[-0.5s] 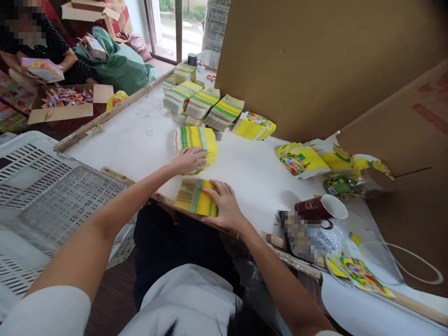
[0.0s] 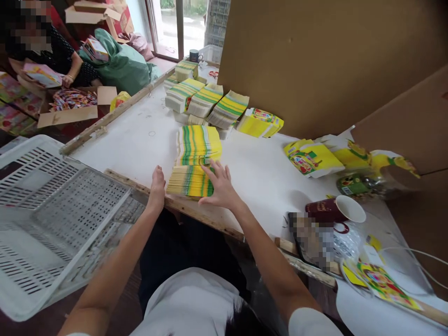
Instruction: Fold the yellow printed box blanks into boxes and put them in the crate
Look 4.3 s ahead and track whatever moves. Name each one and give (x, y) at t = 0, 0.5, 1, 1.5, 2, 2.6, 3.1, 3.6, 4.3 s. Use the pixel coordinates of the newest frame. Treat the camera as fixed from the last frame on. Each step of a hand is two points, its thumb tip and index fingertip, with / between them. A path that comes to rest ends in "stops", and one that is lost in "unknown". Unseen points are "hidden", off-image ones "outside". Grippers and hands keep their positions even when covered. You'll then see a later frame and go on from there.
small stack of yellow printed box blanks: (190, 181) (196, 182) (198, 185) (246, 183) (253, 180) (250, 179) (214, 194) (204, 182) (201, 188)
right hand: (196, 202)/(203, 168) (207, 199)/(218, 168) (203, 208)/(208, 170) (244, 198)/(258, 176) (246, 193)/(264, 173) (244, 194)/(260, 174) (219, 217)/(218, 182) (213, 199)/(229, 156) (204, 206)/(208, 173)

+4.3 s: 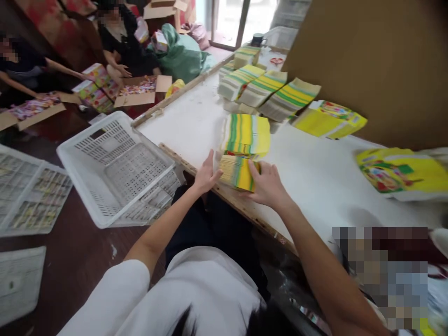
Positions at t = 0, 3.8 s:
small stack of yellow printed box blanks: (238, 173) (215, 246)
left hand: (222, 171)/(212, 150) (187, 248)/(232, 230)
right hand: (236, 191)/(247, 160) (241, 228)/(243, 238)

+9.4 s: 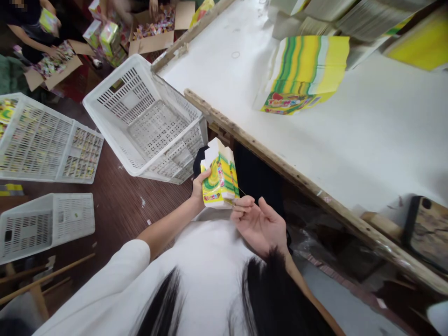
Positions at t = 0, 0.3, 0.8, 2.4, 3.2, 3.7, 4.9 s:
small stack of yellow printed box blanks: (220, 175) (221, 176) (223, 177) (254, 206) (253, 194) (316, 149) (301, 121)
thin rubber band: (242, 192) (245, 189) (248, 191) (371, 179) hidden hidden hidden
left hand: (212, 171)/(221, 169) (214, 173)/(224, 172) (216, 175)/(225, 172) (250, 215)/(260, 175) (254, 198)/(258, 174) (309, 166)/(326, 104) (303, 144)/(341, 91)
right hand: (256, 198)/(255, 203) (269, 192)/(266, 197) (263, 197)/(258, 200) outside/(366, 172) unknown

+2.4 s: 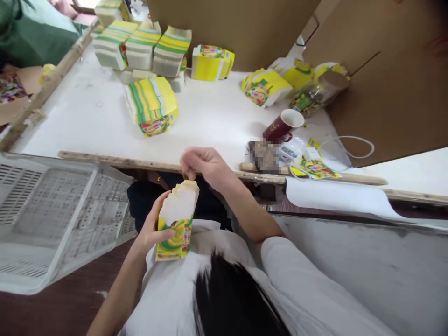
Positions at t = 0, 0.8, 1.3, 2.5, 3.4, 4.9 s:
small stack of yellow printed box blanks: (176, 221) (173, 211) (175, 161) (175, 139) (172, 142) (173, 139)
left hand: (173, 234)/(170, 193) (170, 216)/(171, 191) (177, 174)/(161, 133) (186, 153)/(180, 115) (171, 158)/(144, 124) (173, 153)/(160, 125)

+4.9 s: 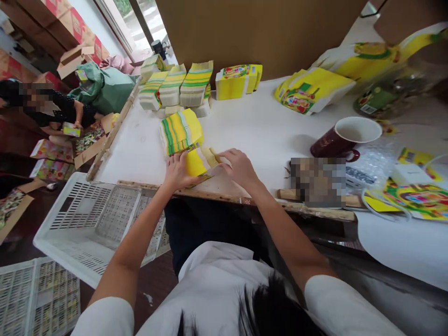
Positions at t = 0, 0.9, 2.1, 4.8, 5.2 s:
right hand: (218, 167)/(214, 156) (219, 169)/(214, 173) (200, 177)/(201, 173) (211, 166)/(212, 164) (202, 173)/(204, 176)

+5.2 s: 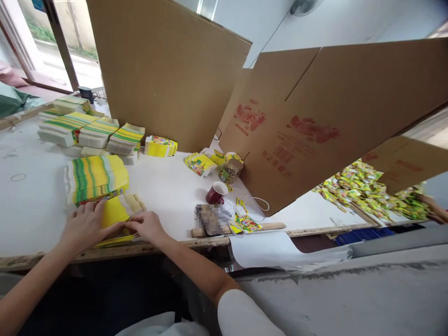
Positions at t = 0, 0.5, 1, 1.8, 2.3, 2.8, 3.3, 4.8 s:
right hand: (126, 224)/(127, 227) (140, 221)/(135, 219) (147, 219)/(140, 217) (142, 217)/(140, 218) (125, 225)/(125, 233) (140, 218)/(137, 223) (144, 226)/(138, 227) (126, 222)/(131, 229)

